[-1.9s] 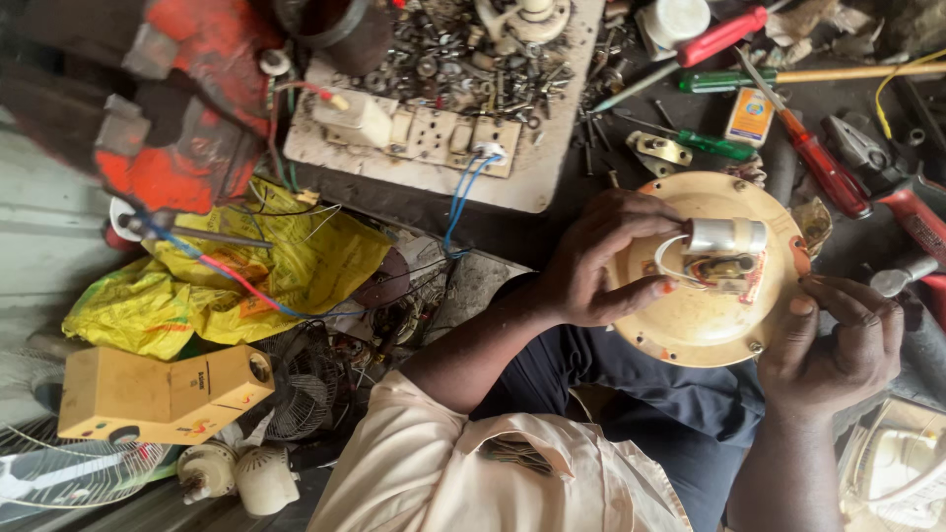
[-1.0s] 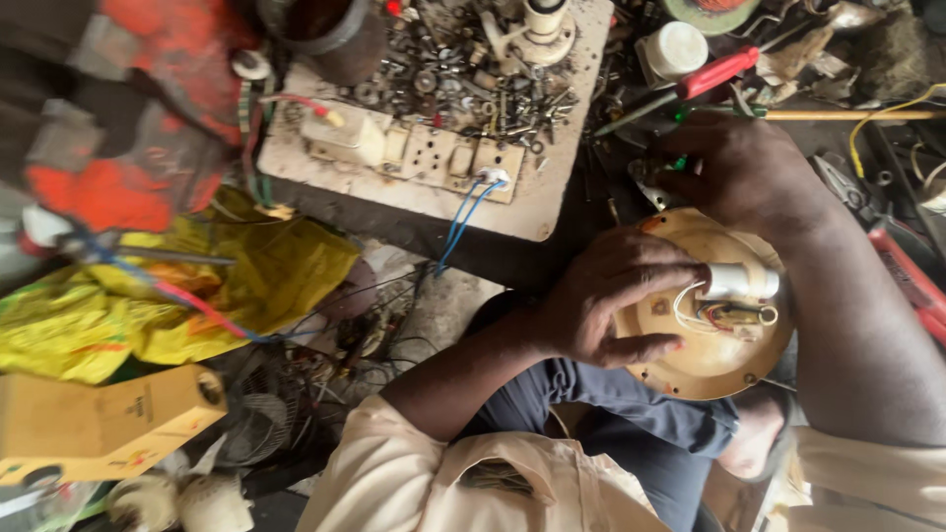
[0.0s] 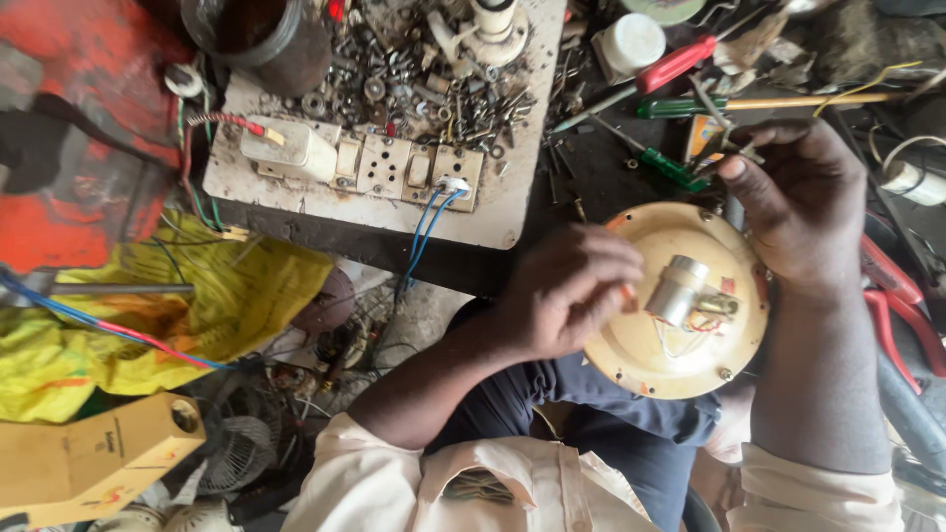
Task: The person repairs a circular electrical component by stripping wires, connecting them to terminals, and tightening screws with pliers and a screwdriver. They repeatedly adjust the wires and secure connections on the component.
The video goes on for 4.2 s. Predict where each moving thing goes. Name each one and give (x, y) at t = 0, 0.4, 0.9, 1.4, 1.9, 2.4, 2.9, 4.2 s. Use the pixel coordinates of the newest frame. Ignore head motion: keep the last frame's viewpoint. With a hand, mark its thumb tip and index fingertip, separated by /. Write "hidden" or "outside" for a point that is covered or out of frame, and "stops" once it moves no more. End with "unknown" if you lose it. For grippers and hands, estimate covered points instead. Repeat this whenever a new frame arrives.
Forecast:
cream round fan motor with capacitor: (677, 300) (669, 294) (669, 294) (669, 294) (669, 294) (669, 294) (665, 287) (655, 282)
metal shackle bracket: (720, 152) (721, 165) (766, 169) (792, 167) (819, 192) (749, 316) (724, 315) (705, 317)
steel bolt: hidden hidden (581, 209) (604, 204) (653, 296) (650, 269) (673, 280) (684, 281)
left hand: (630, 288)/(633, 272) (642, 166)/(641, 142) (567, 185)/(579, 191) (581, 200)/(591, 186) (629, 288)/(638, 271) (629, 269)/(631, 250) (647, 271)/(645, 257) (672, 280)/(668, 257)
right hand: (727, 166)/(746, 149) (734, 175)/(743, 148) (790, 163)/(781, 127) (797, 164)/(792, 124) (824, 188)/(844, 146) (791, 313)/(808, 307) (756, 305)/(770, 280) (735, 298)/(748, 284)

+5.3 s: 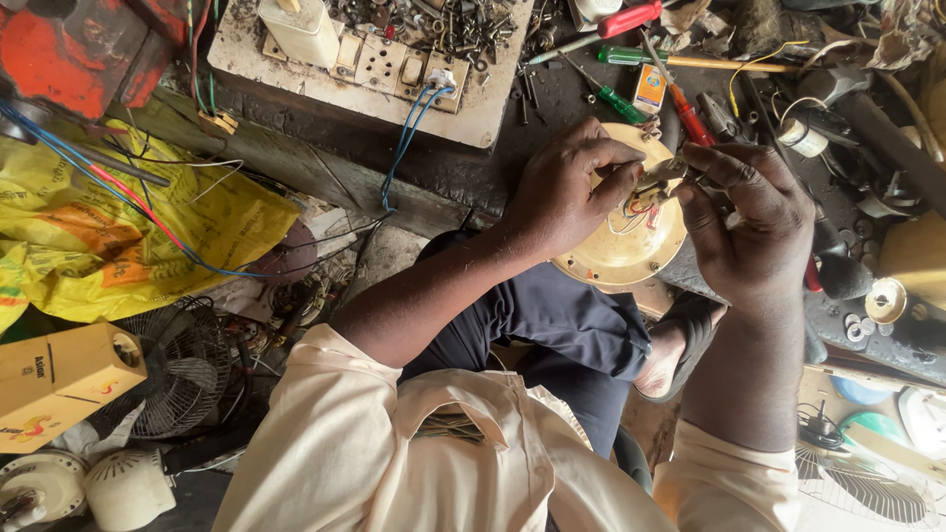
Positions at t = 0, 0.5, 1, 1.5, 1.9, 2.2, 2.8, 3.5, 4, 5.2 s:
cream round fan motor with capacitor: (618, 208) (619, 209) (619, 206) (621, 204) (625, 204) (628, 201) (620, 197) (625, 217) (621, 215) (641, 237)
metal shackle bracket: (661, 177) (664, 178) (661, 178) (662, 175) (671, 176) (674, 181) (701, 185) (695, 188) (697, 177) (704, 212)
left hand: (634, 169)/(631, 162) (640, 170)/(632, 164) (637, 172)/(630, 162) (652, 205)/(643, 168) (649, 202)/(646, 166) (657, 206)/(652, 168) (664, 215)/(665, 171) (656, 217)/(660, 171) (655, 203)/(666, 175) (690, 238)/(698, 209)
right hand: (680, 184)/(694, 162) (685, 180)/(698, 157) (675, 183)/(688, 163) (681, 183)/(702, 155) (716, 207)/(731, 188) (678, 228)/(700, 211) (677, 201)/(689, 192) (615, 118)/(603, 93) (614, 137)/(608, 101) (724, 292)/(737, 287)

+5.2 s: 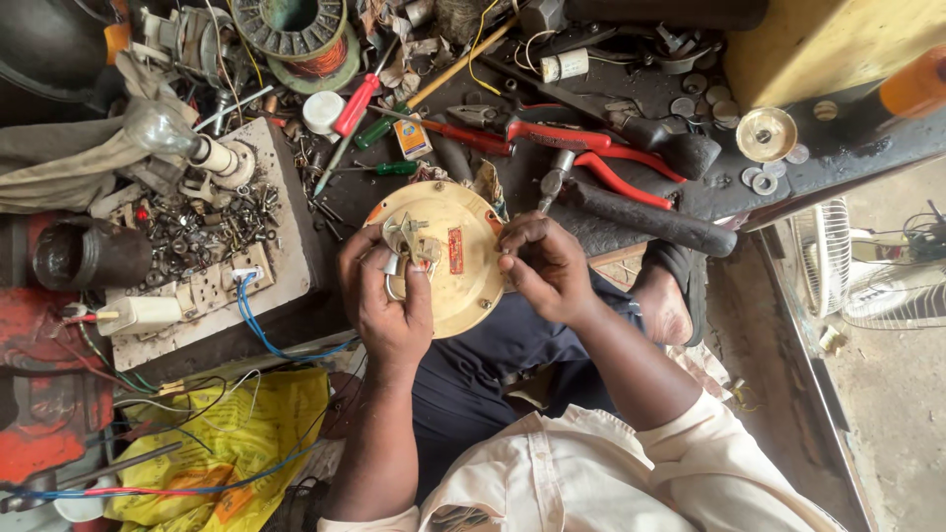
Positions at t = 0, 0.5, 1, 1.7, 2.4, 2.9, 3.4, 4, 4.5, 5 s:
cream round fan motor with capacitor: (435, 259) (412, 254) (412, 240) (404, 227) (401, 225) (391, 224) (399, 224) (415, 245) stops
metal shackle bracket: (405, 236) (389, 237) (390, 233) (400, 229) (400, 228) (395, 217) (383, 229) (371, 252) (354, 239) (361, 243)
red and black combination pliers: (525, 127) (525, 127) (525, 127) (557, 73) (637, 14) (549, 88) stops
left hand: (414, 263)/(396, 240) (394, 259)/(372, 243) (394, 253)/(373, 234) (395, 246)/(373, 224) (393, 246)/(373, 222) (392, 244)/(371, 214) (393, 237)/(363, 227) (382, 255)/(362, 243) (363, 242)/(342, 223) (387, 235)/(359, 225)
right hand: (507, 260)/(513, 248) (614, 183)/(613, 155) (611, 116)/(619, 91) (577, 45)/(581, 51) (594, 50)/(576, 57) (589, 153)/(554, 147) (473, 256)/(477, 247) (477, 372)/(479, 352) (479, 356)/(481, 340) (475, 319)/(472, 313)

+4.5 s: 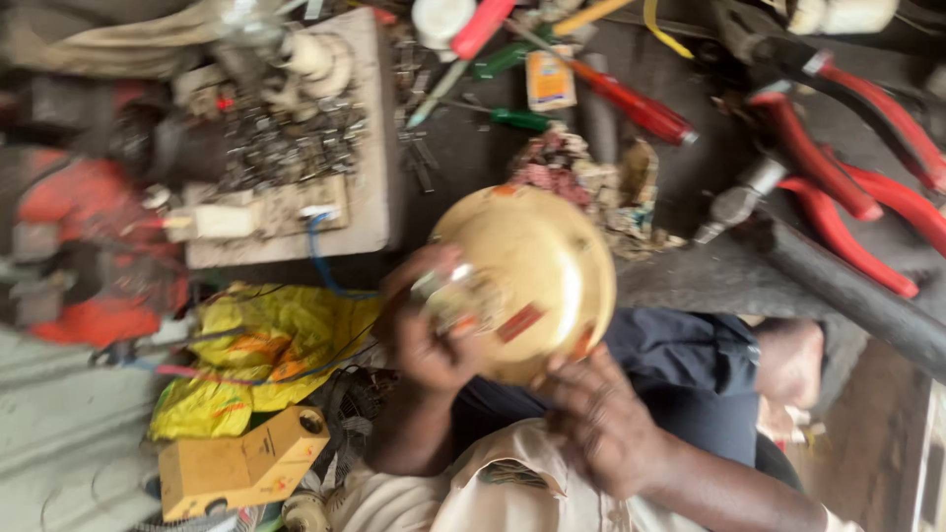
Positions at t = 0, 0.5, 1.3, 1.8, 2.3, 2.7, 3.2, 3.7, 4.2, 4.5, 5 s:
cream round fan motor with capacitor: (522, 284) (525, 305) (497, 393) (480, 340) (475, 376) (475, 375) (483, 288) (490, 249) (493, 241) (493, 239) (503, 276)
metal shackle bracket: (455, 303) (463, 316) (477, 339) (473, 339) (470, 339) (468, 334) (478, 298) (466, 299) (456, 287) (456, 283) (450, 319)
red and black combination pliers: (791, 86) (791, 86) (791, 86) (791, 86) (791, 86) (791, 86) (779, 121) (624, 231) (615, 170) stops
flat metal file with dark handle: (858, 100) (858, 100) (858, 100) (858, 100) (858, 100) (858, 100) (858, 100) (858, 100) (858, 100) (800, 106) (780, 159)
left hand: (465, 315)/(445, 271) (498, 315)/(466, 287) (493, 359)/(465, 331) (505, 290)/(473, 268) (479, 355)/(450, 326) (483, 351)/(450, 323) (493, 309)/(462, 273) (480, 304)/(453, 272) (479, 294)/(453, 257) (478, 294)/(449, 255) (469, 295)/(454, 279)
right hand: (555, 431)/(564, 419) (564, 392)/(566, 396) (535, 450)/(534, 461) (516, 426)/(515, 425) (521, 438)/(524, 436) (534, 434)/(535, 436) (865, 203)/(878, 196) (683, 268)/(684, 229) (785, 180)/(792, 123) (841, 127)/(834, 96) (849, 163)/(838, 122)

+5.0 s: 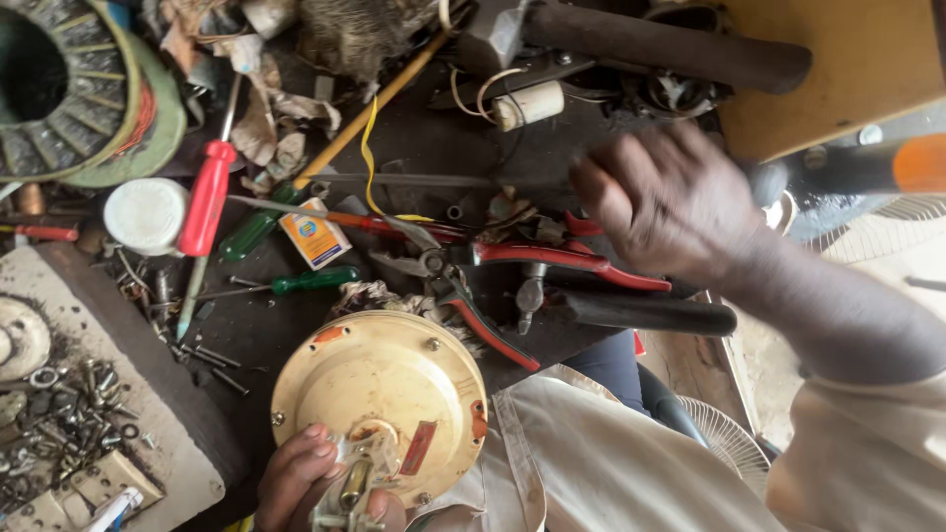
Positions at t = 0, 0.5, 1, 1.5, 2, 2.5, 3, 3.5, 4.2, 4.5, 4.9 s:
cream round fan motor with capacitor: (380, 409) (370, 401) (335, 447) (327, 484) (325, 496) (311, 491) (266, 504) (280, 509) outside outside outside
metal shackle bracket: (352, 495) (343, 474) (343, 501) (352, 515) outside outside outside outside outside (312, 524) outside
flat metal file with dark handle: (547, 183) hidden hidden hidden hidden hidden hidden hidden hidden hidden (419, 185)
crumpled stained rag: (387, 299) (387, 299) (387, 299) (387, 299) (387, 299) (387, 299) (387, 299) (375, 353) hidden hidden hidden
left hand: (356, 454)/(331, 450) (371, 469)/(315, 452) (370, 515)/(318, 483) (367, 525)/(328, 484) outside/(312, 529) outside outside outside outside (351, 531)/(301, 526) outside
right hand: (603, 192)/(583, 168) (686, 124)/(676, 102) (535, 384)/(521, 378) (487, 377)/(478, 372) (487, 329)/(492, 324) (485, 312)/(486, 303) (485, 322)/(489, 309) (412, 415)/(379, 401) (444, 463)/(441, 463) (462, 435)/(463, 421) (459, 423)/(457, 432)

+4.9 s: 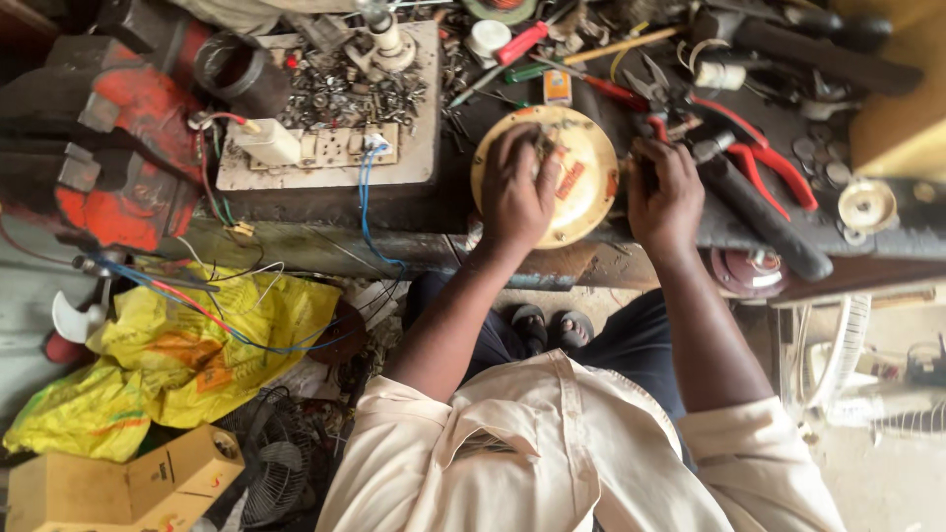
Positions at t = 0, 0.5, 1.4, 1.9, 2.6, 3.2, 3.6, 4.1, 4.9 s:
cream round fan motor with capacitor: (545, 176) (551, 170) (540, 161) (530, 163) (514, 168) (516, 165) (517, 167) (518, 172) (500, 150)
metal shackle bracket: (548, 145) (544, 139) (537, 129) (544, 131) (544, 129) (544, 130) (546, 133) (549, 127) (544, 105)
left hand: (556, 151)/(542, 134) (554, 142)/(544, 121) (550, 146)/(539, 124) (544, 141)/(537, 113) (541, 146)/(532, 106) (542, 143)/(532, 104) (540, 144)/(531, 108) (546, 146)/(537, 113) (547, 134)/(530, 94)
right hand: (635, 161)/(642, 145) (618, 166)/(636, 150) (571, 162)/(578, 149) (563, 157)/(568, 143) (557, 145)/(565, 148) (567, 153)/(567, 142) (545, 164)/(572, 130) (547, 158)/(566, 128) (542, 133)/(549, 121)

